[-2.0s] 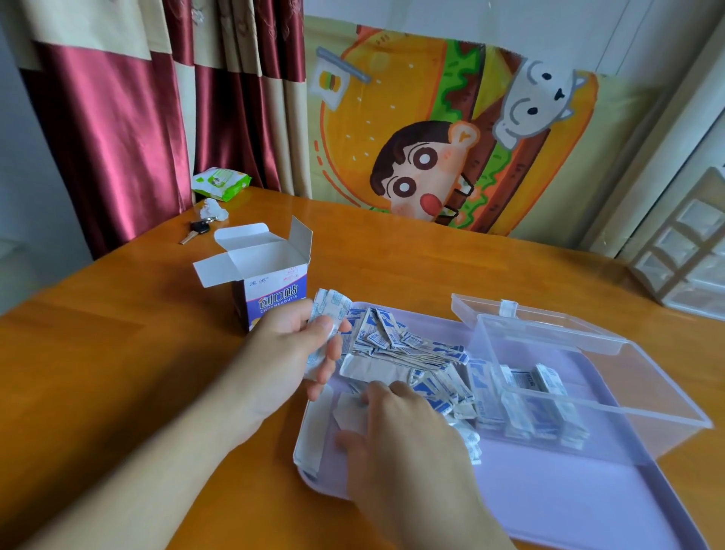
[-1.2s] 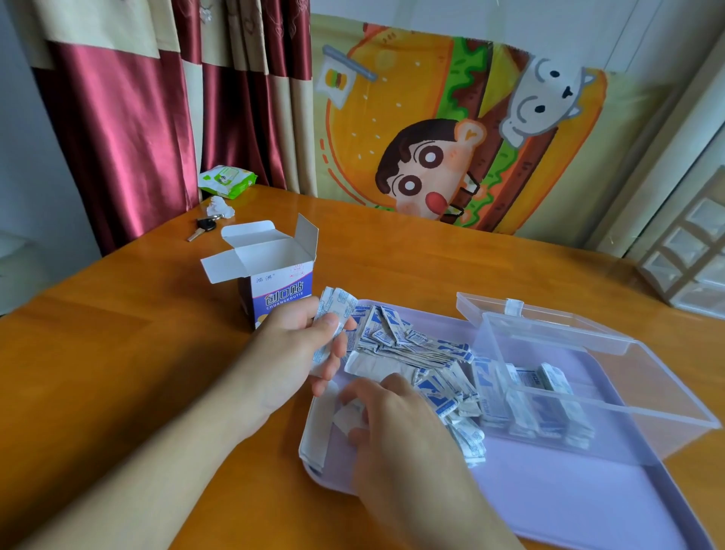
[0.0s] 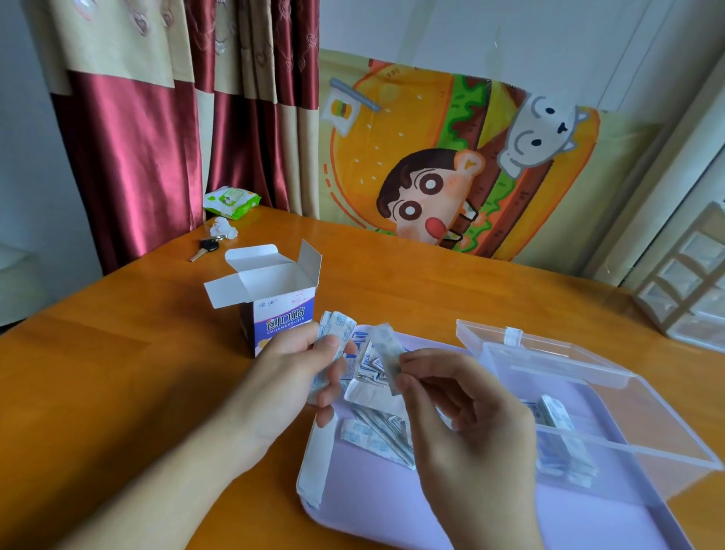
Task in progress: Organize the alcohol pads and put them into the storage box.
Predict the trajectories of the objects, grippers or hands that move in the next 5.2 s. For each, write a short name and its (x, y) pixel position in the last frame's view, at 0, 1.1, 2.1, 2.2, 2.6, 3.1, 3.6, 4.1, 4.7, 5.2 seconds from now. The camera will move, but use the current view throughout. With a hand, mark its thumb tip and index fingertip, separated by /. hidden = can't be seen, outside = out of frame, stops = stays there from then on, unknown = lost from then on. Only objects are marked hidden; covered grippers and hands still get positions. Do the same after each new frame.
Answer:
stack of wrapped pads: (331, 346) (321, 344) (334, 340) (334, 342) (334, 343) (373, 352) (310, 342) (312, 339) (313, 341) (313, 331)
blue-printed wrapped pad: (372, 441) (356, 436) (388, 454) (388, 454) (391, 442) (381, 345) hidden hidden hidden hidden
left hand: (337, 337)/(354, 354) (330, 332)/(343, 350) (336, 337)/(348, 363) (337, 338)/(349, 363) (337, 337)/(349, 363) (386, 359)/(398, 390) (314, 333)/(332, 337) stops
right hand: (405, 385)/(405, 378) (358, 441)/(345, 412) (414, 425)/(407, 433) (381, 450)/(425, 457) (400, 460)/(428, 473) (363, 404)/(369, 427) (368, 433)/(366, 414) (365, 443)/(361, 431) (370, 445)/(365, 427) (373, 446)/(368, 423)

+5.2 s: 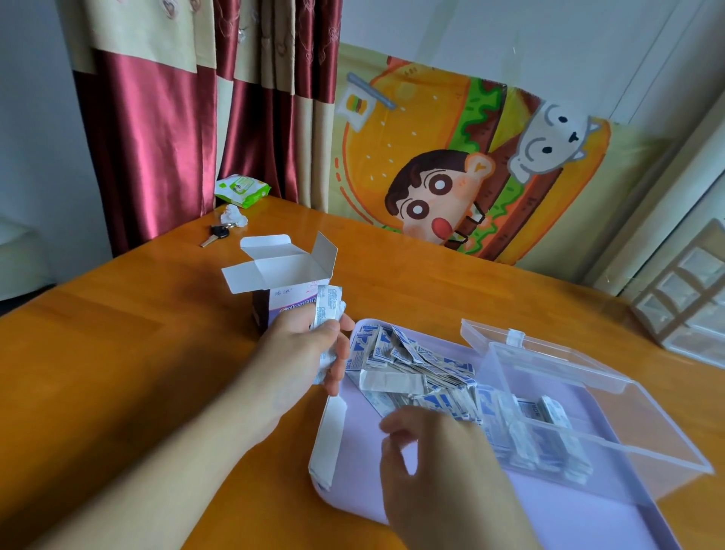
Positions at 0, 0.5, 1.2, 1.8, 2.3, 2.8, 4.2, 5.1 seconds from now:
stack of wrapped pads: (327, 321) (330, 318) (331, 319) (332, 321) (334, 321) (334, 321) (366, 344) (345, 356)
blue-printed wrapped pad: (382, 404) (365, 424) (370, 466) (370, 466) (367, 481) (391, 507) (372, 337) hidden
plain white wrapped pad: (328, 440) (328, 440) (328, 440) (355, 456) (347, 448) (353, 450) (357, 465) (357, 465)
left hand: (333, 321)/(348, 327) (334, 323)/(350, 331) (335, 324)/(350, 334) (337, 324)/(352, 335) (340, 324)/(353, 335) (338, 326)/(352, 335) (383, 333)/(402, 358) (350, 338)/(368, 357)
right hand: (385, 433)/(379, 412) (373, 434)/(387, 410) (379, 462)/(364, 409) (350, 493)/(341, 395) (346, 484)/(336, 401) (344, 476)/(375, 436) (368, 348)/(368, 387) (454, 467)/(450, 433)

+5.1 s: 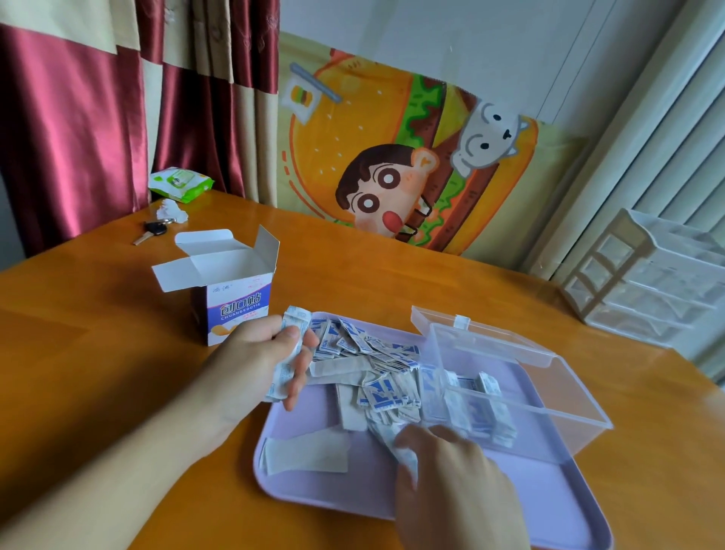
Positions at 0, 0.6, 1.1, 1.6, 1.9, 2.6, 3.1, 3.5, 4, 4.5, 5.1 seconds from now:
stack of wrapped pads: (289, 349) (287, 346) (288, 346) (303, 350) (311, 348) stops
blue-printed wrapped pad: (399, 448) (364, 451) (372, 442) (361, 354) (345, 343) (360, 342) (369, 341) stops
left hand: (294, 331)/(313, 348) (294, 327)/(311, 344) (295, 329)/(311, 347) (322, 329)/(336, 347) (321, 323)/(326, 366) (328, 344)/(338, 337) (316, 332)/(329, 340) (321, 339)/(338, 340) (316, 334)/(329, 334) (320, 340)/(328, 331) (314, 332)/(331, 335)
right hand: (395, 446)/(393, 415) (378, 470)/(388, 450) (368, 471)/(383, 447) (343, 368)/(349, 367) (336, 349)/(339, 345) (341, 349)/(344, 366) (348, 347)/(346, 348) (349, 349)/(348, 352) (342, 352)/(345, 352) (343, 349)/(344, 372) (343, 350)/(339, 360)

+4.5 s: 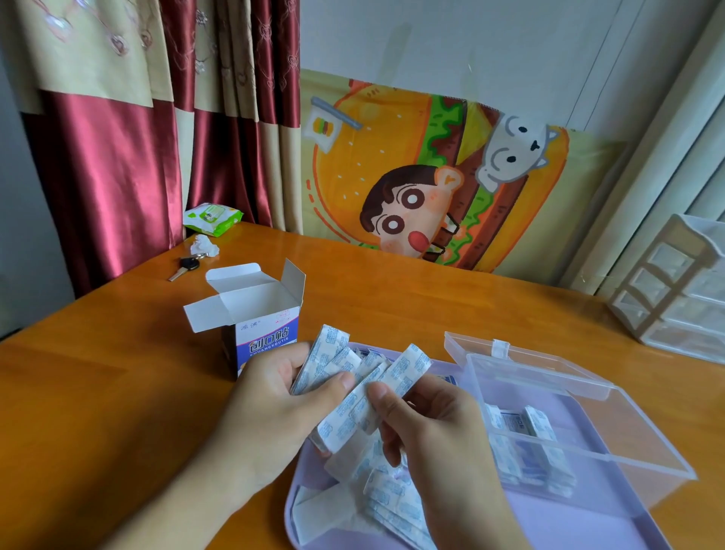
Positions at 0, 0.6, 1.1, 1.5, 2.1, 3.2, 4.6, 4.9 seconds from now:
stack of wrapped pads: (336, 383) (341, 386) (338, 383) (340, 383) (348, 396) (347, 398) (351, 379) (321, 388)
left hand: (349, 381)/(357, 370) (343, 372)/(360, 374) (344, 371)/(354, 365) (344, 371)/(354, 364) (357, 382)/(366, 415) (357, 374)/(370, 404) (362, 381)/(383, 383) (327, 366)/(347, 375)
right hand: (374, 390)/(376, 416) (374, 391)/(370, 404) (372, 390)/(376, 419) (377, 389)/(381, 420) (376, 388)/(375, 417) (374, 391)/(364, 409) (360, 412)/(369, 346) (431, 434)/(422, 427)

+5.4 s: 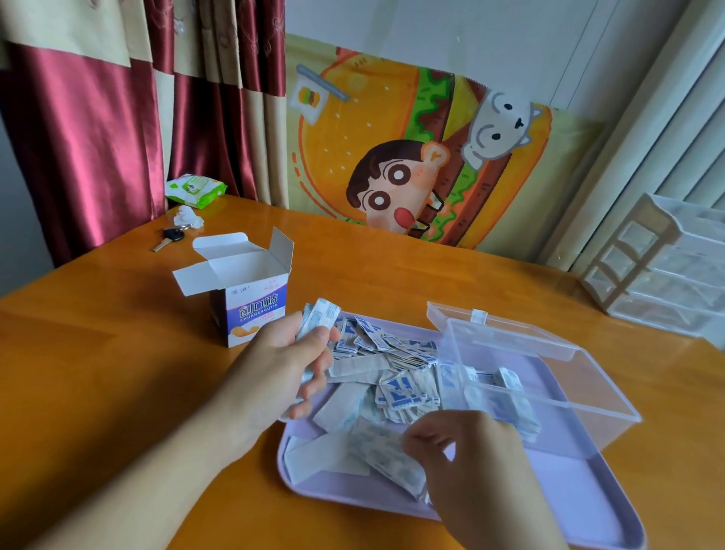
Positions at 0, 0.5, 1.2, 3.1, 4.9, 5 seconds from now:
stack of wrapped pads: (312, 346) (342, 350) (315, 357) hidden (544, 339) (585, 331)
blue-printed wrapped pad: (389, 454) (360, 332) hidden hidden hidden hidden
left hand: (323, 331)/(335, 341) (362, 337)/(372, 363) (330, 332)/(346, 342) unknown
right hand: (402, 447)/(394, 433) (355, 352)/(358, 398) (399, 464)/(403, 449) (292, 445)/(359, 301) (532, 336)/(537, 344) (574, 316)/(583, 335)

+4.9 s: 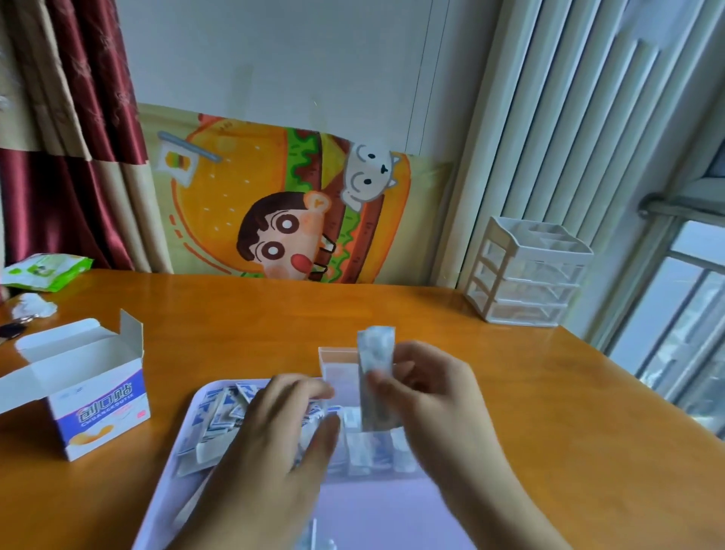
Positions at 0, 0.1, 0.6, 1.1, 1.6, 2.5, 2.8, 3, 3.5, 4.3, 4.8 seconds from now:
stack of wrapped pads: (377, 380) (419, 361) (433, 414) (412, 437) (411, 439) (402, 439) (404, 442) (405, 445) (408, 449) (416, 448) (420, 450)
left hand: (346, 421)/(351, 414) (353, 446)/(351, 434) (342, 474)/(353, 456) (341, 478)/(357, 455) (343, 479)/(359, 455) (344, 475)/(360, 451) (345, 470)/(361, 451) (346, 472)/(359, 454) (347, 470)/(361, 451) (347, 483)/(359, 455) (350, 471)/(365, 447)
right hand: (367, 379)/(371, 386) (408, 349)/(418, 365) (440, 401)/(443, 398) (414, 409)/(426, 404) (416, 419)/(428, 408) (378, 423)/(413, 416) (395, 416)/(413, 421) (384, 420)/(416, 423) (380, 431)/(409, 406) (423, 407)/(428, 406) (411, 417)/(425, 405)

